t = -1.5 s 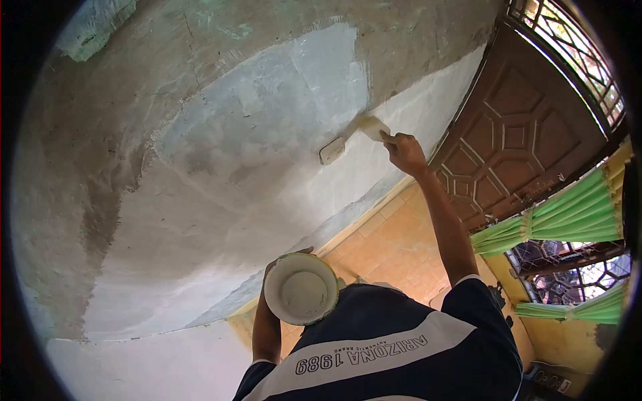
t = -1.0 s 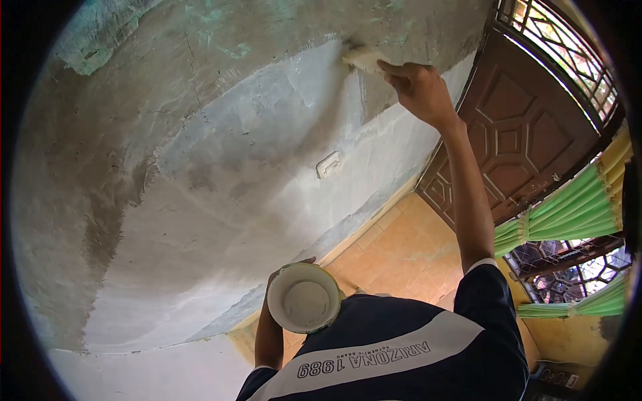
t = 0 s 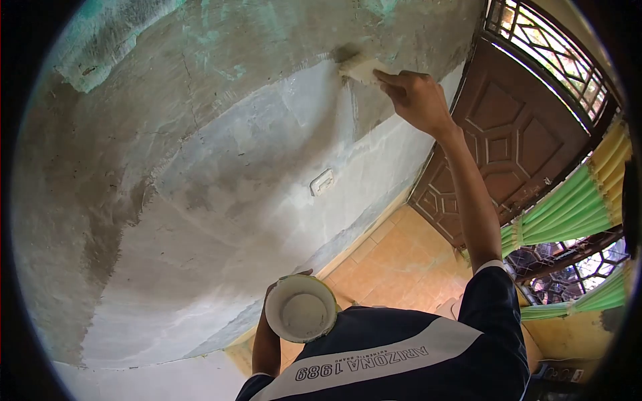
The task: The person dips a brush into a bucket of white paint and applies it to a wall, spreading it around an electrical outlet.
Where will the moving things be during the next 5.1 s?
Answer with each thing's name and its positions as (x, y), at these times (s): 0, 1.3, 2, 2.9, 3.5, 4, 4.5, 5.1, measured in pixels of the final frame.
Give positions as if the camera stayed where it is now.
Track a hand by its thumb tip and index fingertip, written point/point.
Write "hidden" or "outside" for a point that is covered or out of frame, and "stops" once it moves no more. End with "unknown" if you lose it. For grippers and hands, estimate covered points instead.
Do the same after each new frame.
wide cream paintbrush: (367, 72) (363, 100) (365, 69) (362, 77) (362, 64) (364, 71) (369, 80) (370, 79)
right hand: (389, 90)/(376, 76) (384, 114)/(372, 100) (385, 89)/(373, 70) (386, 90)/(371, 76) (386, 85)/(370, 71) (387, 88)/(374, 74) (392, 92)/(378, 78) (390, 92)/(379, 77)

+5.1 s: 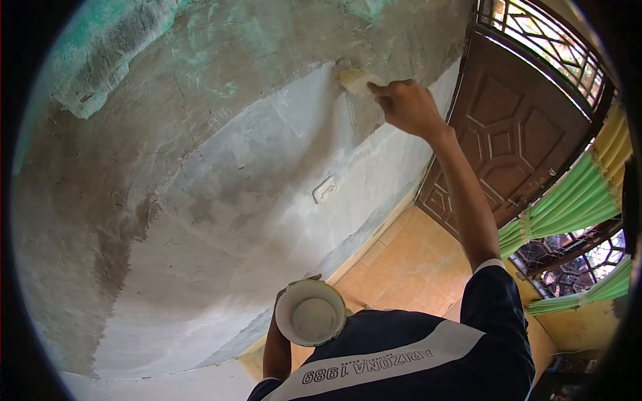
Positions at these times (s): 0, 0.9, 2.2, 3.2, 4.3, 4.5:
wide cream paintbrush: (363, 84) (356, 84) (360, 74) (366, 77) (374, 64) (358, 72)
right hand: (384, 95)/(372, 82) (369, 102)/(358, 86) (380, 85)/(369, 75) (386, 91)/(375, 77) (388, 85)/(378, 68) (374, 92)/(362, 77)

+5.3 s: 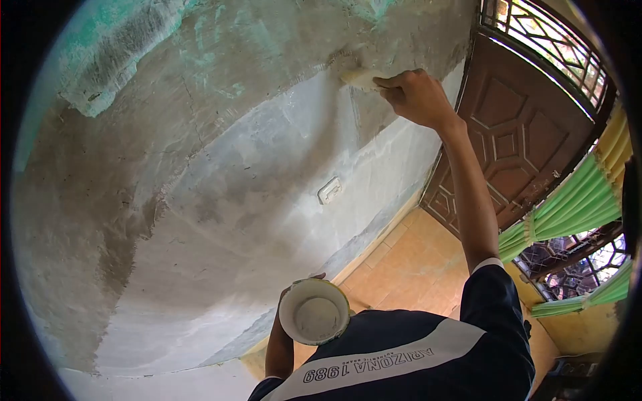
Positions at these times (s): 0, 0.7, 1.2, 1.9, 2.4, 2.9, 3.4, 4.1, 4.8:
wide cream paintbrush: (367, 80) (368, 111) (356, 65) (380, 99) (369, 136) (383, 90) (377, 108) (374, 88) (374, 119)
right hand: (388, 91)/(377, 79) (387, 122)/(376, 113) (379, 81)/(370, 66) (395, 119)/(385, 106) (380, 152)/(372, 140) (395, 118)/(387, 101) (393, 125)/(382, 113) (394, 109)/(380, 95) (393, 133)/(380, 123)

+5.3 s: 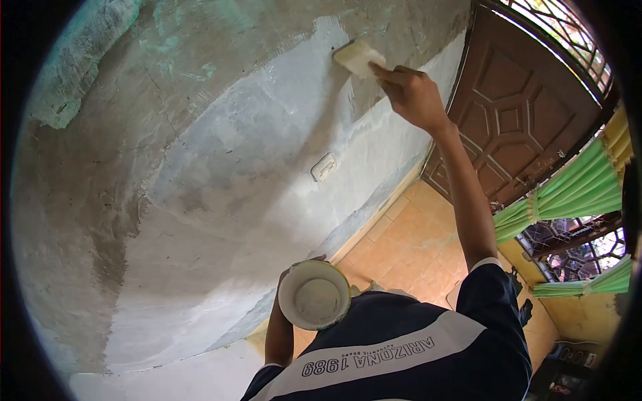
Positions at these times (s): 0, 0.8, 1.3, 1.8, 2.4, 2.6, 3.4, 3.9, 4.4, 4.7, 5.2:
wide cream paintbrush: (362, 60) (364, 88) (371, 95) (372, 122) (366, 108) (375, 128) (370, 134) (367, 105) (371, 129) (369, 92) (374, 130)
right hand: (384, 87)/(371, 71) (382, 104)/(372, 91) (386, 110)/(377, 101) (386, 132)/(377, 123) (381, 128)/(370, 113) (386, 139)/(375, 127) (383, 146)/(373, 137) (380, 125)/(373, 110) (385, 141)/(376, 133) (384, 117)/(376, 100) (387, 140)/(378, 129)

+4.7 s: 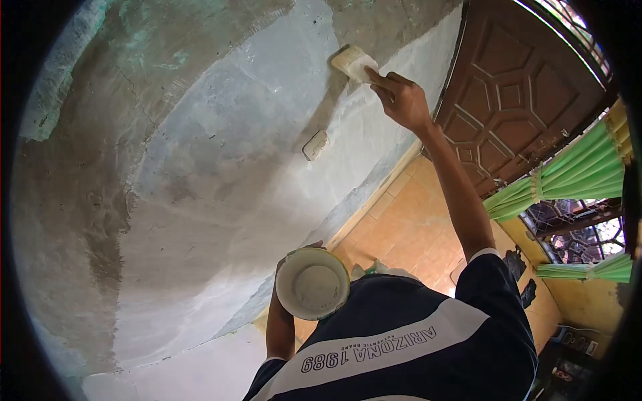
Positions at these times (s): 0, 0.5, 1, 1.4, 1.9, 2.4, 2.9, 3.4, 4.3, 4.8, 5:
wide cream paintbrush: (358, 65) (367, 104) (364, 84) (368, 90) (367, 101) (364, 75) (367, 89) (369, 105) (374, 108) (361, 69) (369, 102)
right hand: (375, 90)/(366, 73) (382, 115)/(371, 104) (378, 101)/(368, 88) (384, 103)/(372, 92) (379, 114)/(368, 103) (380, 97)/(370, 83) (382, 101)/(373, 92) (380, 116)/(372, 108) (385, 116)/(376, 107) (380, 88)/(368, 72) (383, 112)/(373, 103)

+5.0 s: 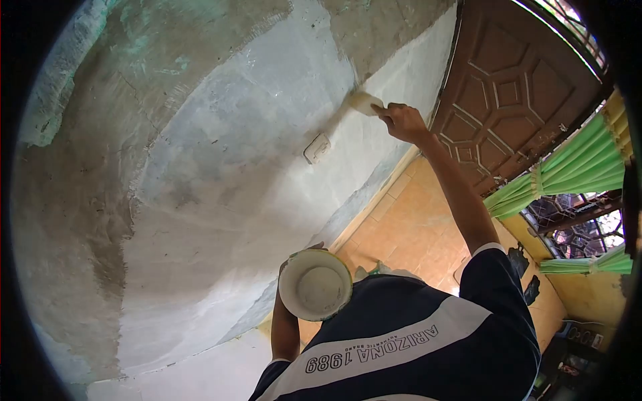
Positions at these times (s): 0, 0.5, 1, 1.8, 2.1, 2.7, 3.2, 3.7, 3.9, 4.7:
wide cream paintbrush: (368, 104) (361, 68) (369, 96) (368, 92) (364, 61) (366, 73) (372, 110) (360, 76) (364, 97) (364, 93)
right hand: (382, 114)/(372, 105) (381, 90)/(367, 76) (384, 105)/(375, 98) (384, 102)/(374, 97) (383, 81)/(371, 67) (384, 88)/(374, 79) (384, 116)/(377, 109) (377, 93)/(366, 80) (379, 109)/(370, 99) (377, 108)/(368, 96)

